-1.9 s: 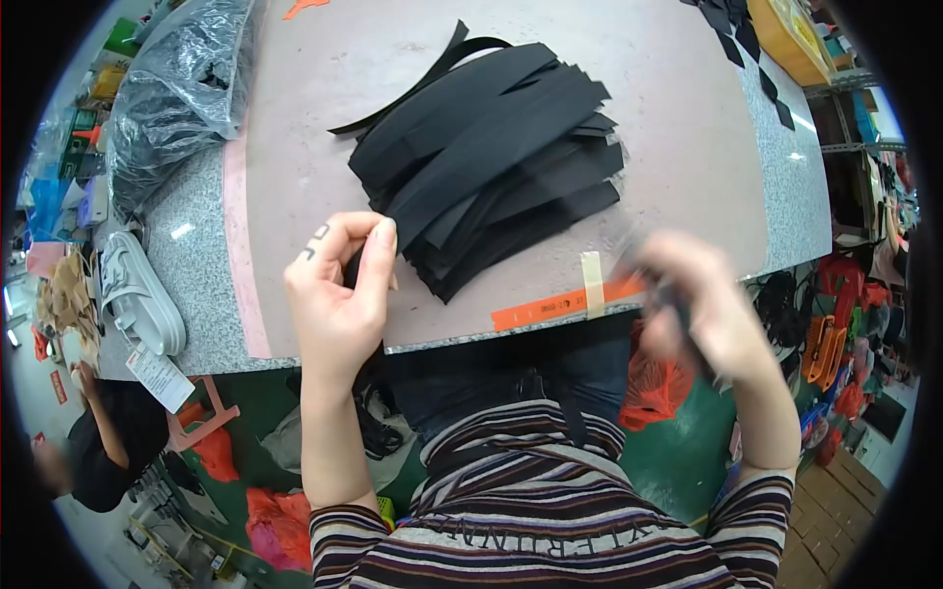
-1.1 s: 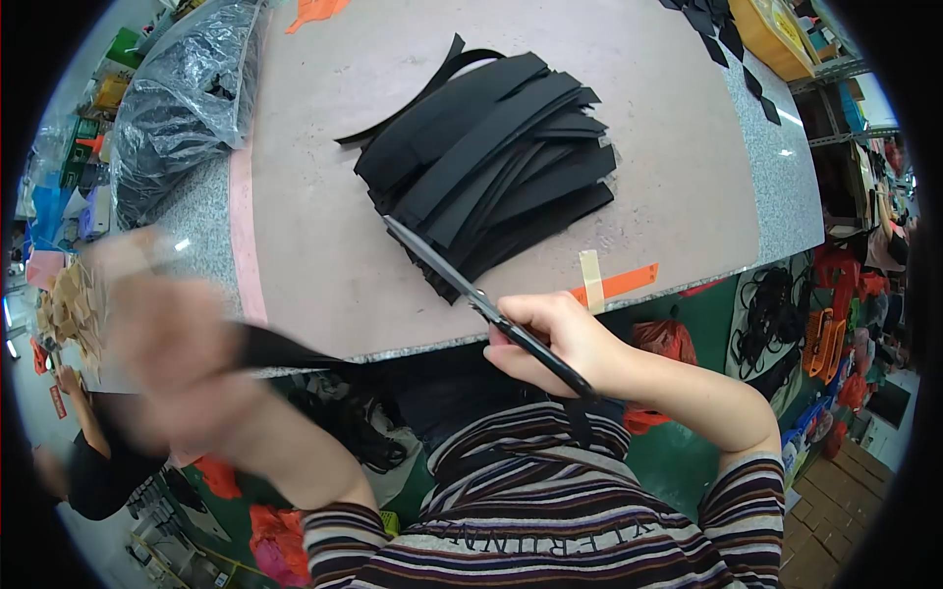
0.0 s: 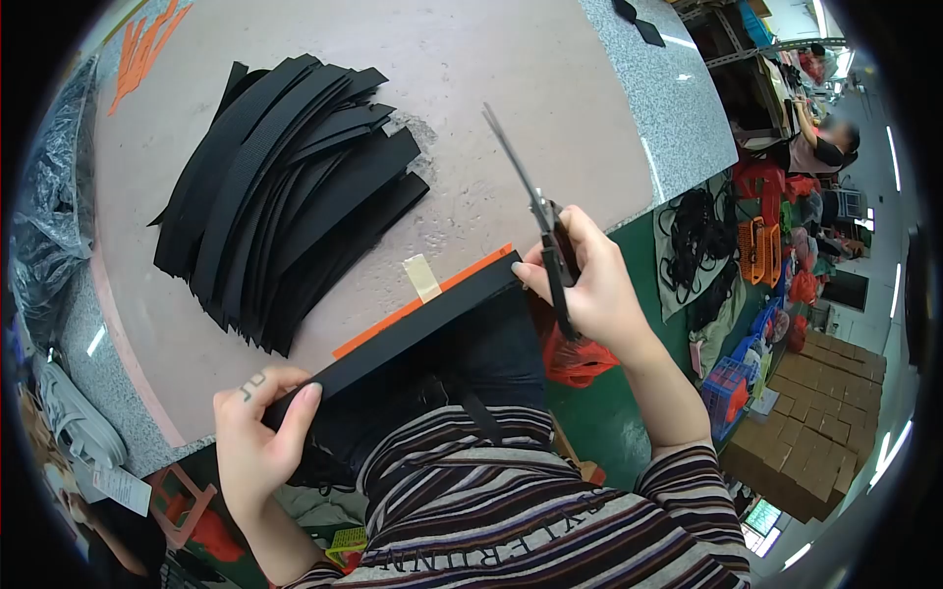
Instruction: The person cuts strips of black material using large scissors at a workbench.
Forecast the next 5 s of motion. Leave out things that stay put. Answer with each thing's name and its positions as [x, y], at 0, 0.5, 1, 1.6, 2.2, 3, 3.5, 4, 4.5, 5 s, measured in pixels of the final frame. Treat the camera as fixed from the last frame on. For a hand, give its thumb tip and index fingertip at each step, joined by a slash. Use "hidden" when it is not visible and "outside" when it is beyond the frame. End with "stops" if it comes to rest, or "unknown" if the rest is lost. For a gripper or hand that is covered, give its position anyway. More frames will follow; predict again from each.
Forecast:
large black-handled scissors: [548, 230] [538, 211] [545, 197] [298, 356] [311, 364] [603, 224] [536, 213] [534, 211] [547, 25] [286, 358]
long black elastic strap: [413, 330] [409, 323] [395, 316] [197, 338] hidden [420, 347] [407, 329] [407, 323] [209, 288] [196, 342]
left hand: [313, 395]/[304, 390] [326, 375]/[315, 381] [315, 372]/[307, 374] [188, 340]/[194, 336] unknown
right hand: [520, 272]/[551, 251] [513, 262]/[542, 244] [513, 240]/[537, 227] [305, 403]/[334, 383] [319, 429]/[343, 407] [535, 277]/[567, 254] [509, 261]/[536, 243] [511, 260]/[538, 248] [475, 86]/[495, 79] [289, 409]/[325, 387]

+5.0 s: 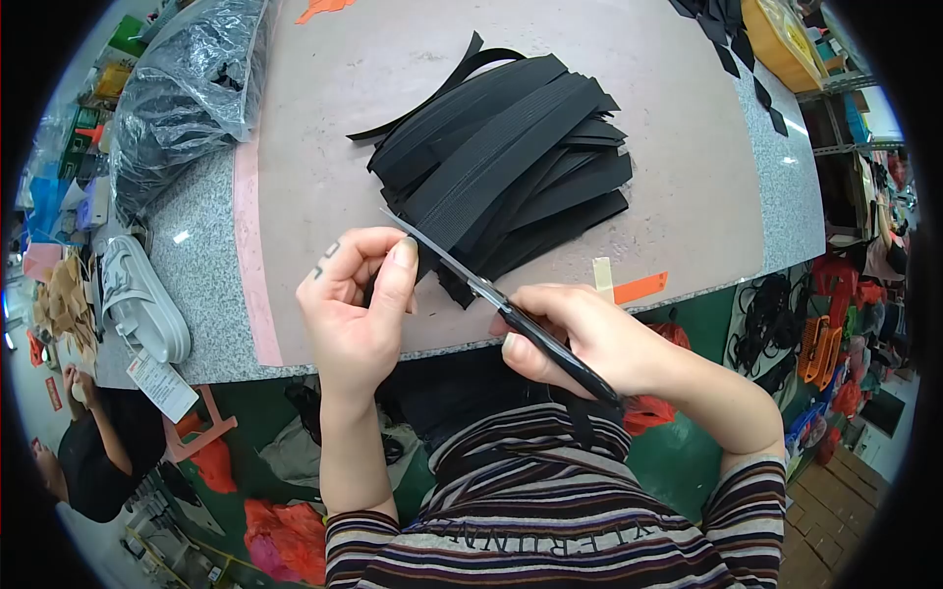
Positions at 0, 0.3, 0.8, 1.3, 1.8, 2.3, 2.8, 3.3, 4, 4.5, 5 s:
large black-handled scissors: [501, 303] [501, 298] [690, 304] [842, 345] [907, 299] [886, 275] [897, 291] [825, 283] [743, 274] [699, 251] [700, 249]
long black elastic strap: [418, 256] [421, 249] [585, 326] [705, 388] [459, 487] outside [741, 367] [596, 369] [614, 335] [603, 310] [585, 313]
left hand: [404, 247]/[408, 249] [407, 243]/[411, 245] [498, 446]/[532, 425] [576, 400]/[607, 364] [240, 506]/[247, 485] [145, 570]/[151, 553] [715, 423]/[679, 392] [281, 443]/[284, 442] [511, 371]/[498, 361] [513, 338]/[501, 336] [506, 329]/[494, 330]
right hand: [498, 349]/[520, 341] [500, 331]/[523, 345] [601, 395]/[628, 337] [721, 370]/[747, 324] [905, 279]/[901, 249] [853, 309]/[851, 255] [814, 326]/[839, 291] [783, 296]/[792, 287] [697, 295]/[715, 291] [670, 281]/[691, 273] [667, 280]/[686, 270]

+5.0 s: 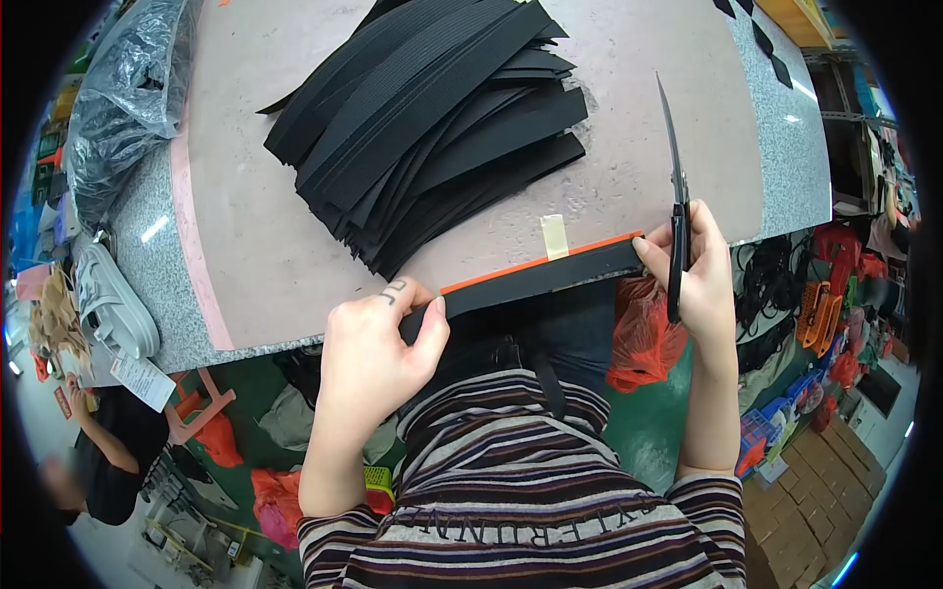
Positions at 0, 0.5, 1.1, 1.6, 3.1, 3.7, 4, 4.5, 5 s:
large black-handled scissors: [681, 206] [783, 48] [414, 280] [587, 276] [675, 205] [457, 301] [412, 278] [594, 257] [688, 226]
long black elastic strap: [530, 283] [333, 181] [310, 233] [451, 342] [531, 280] [308, 213] [303, 233] [458, 335] [545, 283]
left hand: [434, 304]/[424, 305] [302, 209]/[308, 217] [290, 227]/[301, 231] [432, 342]/[447, 314] [433, 303]/[420, 309] [288, 222]/[296, 224] [286, 222]/[297, 229] [447, 329]/[463, 302] [422, 323]/[413, 317]
right hand: [639, 242]/[664, 230] [713, 82]/[719, 67] [404, 330]/[443, 325] [464, 360]/[508, 302] [641, 245]/[665, 237] [465, 362]/[473, 345] [407, 318]/[447, 326] [480, 343]/[514, 295] [647, 256]/[674, 252]

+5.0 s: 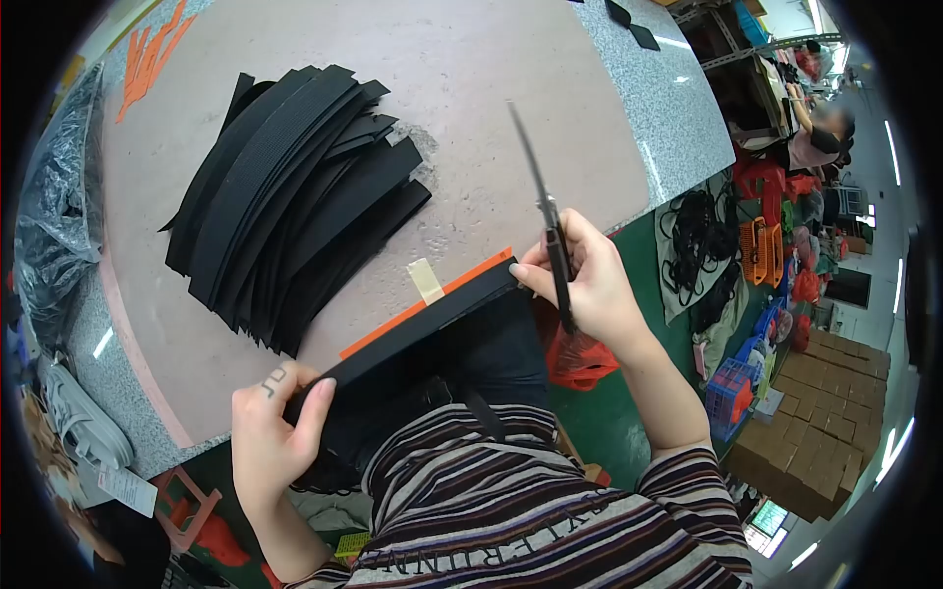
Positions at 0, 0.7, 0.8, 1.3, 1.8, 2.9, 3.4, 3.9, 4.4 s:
large black-handled scissors: [553, 227] [538, 205] [540, 205] [539, 38] [287, 362] [612, 250] [541, 215] [538, 211] [453, 277]
long black elastic strap: [420, 325] [416, 323] [415, 322] [229, 306] [209, 334] [422, 380] [421, 323] [413, 323] [204, 303]
left hand: [326, 387]/[318, 383] [338, 370]/[328, 376] [335, 368]/[327, 374] [209, 332]/[208, 340] [193, 331]/[200, 334] [358, 421]/[350, 408] [334, 378]/[329, 373] [333, 366]/[325, 373] [180, 314]/[191, 316]
right hand: [518, 269]/[547, 256] [514, 257]/[530, 240] [515, 258]/[530, 240] [467, 113]/[493, 101] [279, 414]/[347, 396] [516, 324]/[553, 291] [515, 263]/[540, 243] [513, 260]/[537, 246] [397, 316]/[409, 263]

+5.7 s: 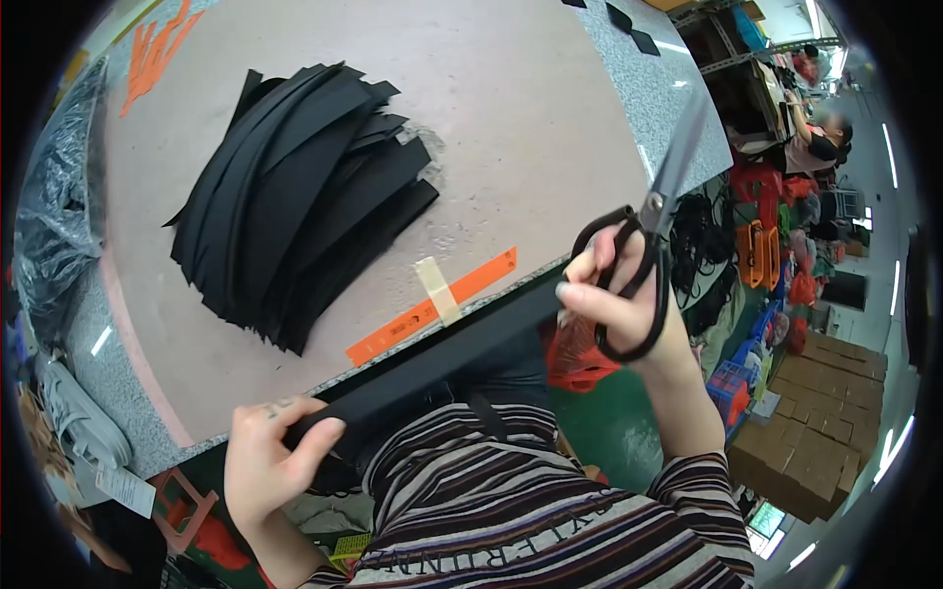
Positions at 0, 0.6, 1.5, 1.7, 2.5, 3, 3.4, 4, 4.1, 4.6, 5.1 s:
large black-handled scissors: [648, 227] [540, 214] [515, 105] [359, 356] [403, 313] [570, 227] [539, 211] [542, 211] [539, 210] [363, 361] [306, 350]
long black elastic strap: [442, 358] [425, 325] [217, 277] [208, 315] [321, 401] [430, 338] [424, 327] [421, 322] [419, 322] [203, 312] [207, 330]
left hand: [337, 424]/[326, 418] [347, 376]/[339, 378] [197, 309]/[198, 314] [197, 325]/[202, 325] [308, 394]/[314, 366] [333, 401]/[324, 398] [345, 378]/[335, 379] [341, 364]/[333, 372] [342, 368]/[335, 374] [189, 325]/[197, 325] [190, 326]/[198, 325]
right hand: [568, 293]/[594, 264] [517, 261]/[544, 242] [464, 180]/[481, 161] [372, 412]/[394, 394] [333, 416]/[346, 365] [529, 275]/[557, 254] [514, 261]/[538, 242] [517, 260]/[537, 243] [515, 261]/[537, 244] [369, 422]/[414, 395] [315, 383]/[339, 383]

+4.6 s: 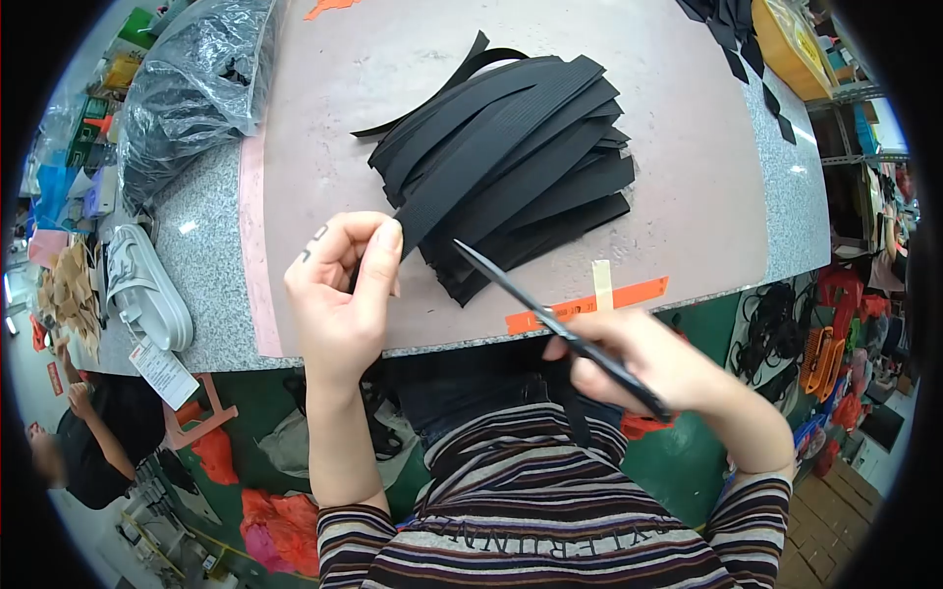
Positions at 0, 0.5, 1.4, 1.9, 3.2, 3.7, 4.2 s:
large black-handled scissors: [557, 327] [489, 301] [714, 328] [770, 280] [700, 245] [681, 270] [500, 295]
long black elastic strap: [413, 225] [415, 243] [625, 376] [613, 335] [586, 311] [417, 213] [419, 241]
left hand: [390, 231]/[397, 235] [397, 232]/[404, 236] [608, 375]/[629, 356] [480, 386]/[465, 369] [502, 325]/[488, 330] [392, 217]/[396, 216] [400, 230]/[406, 230]
right hand: [558, 381]/[580, 372] [489, 335]/[509, 342] [633, 389]/[661, 357] [711, 303]/[736, 295] [670, 285]/[685, 272] [648, 296]/[645, 263] [496, 329]/[524, 339]

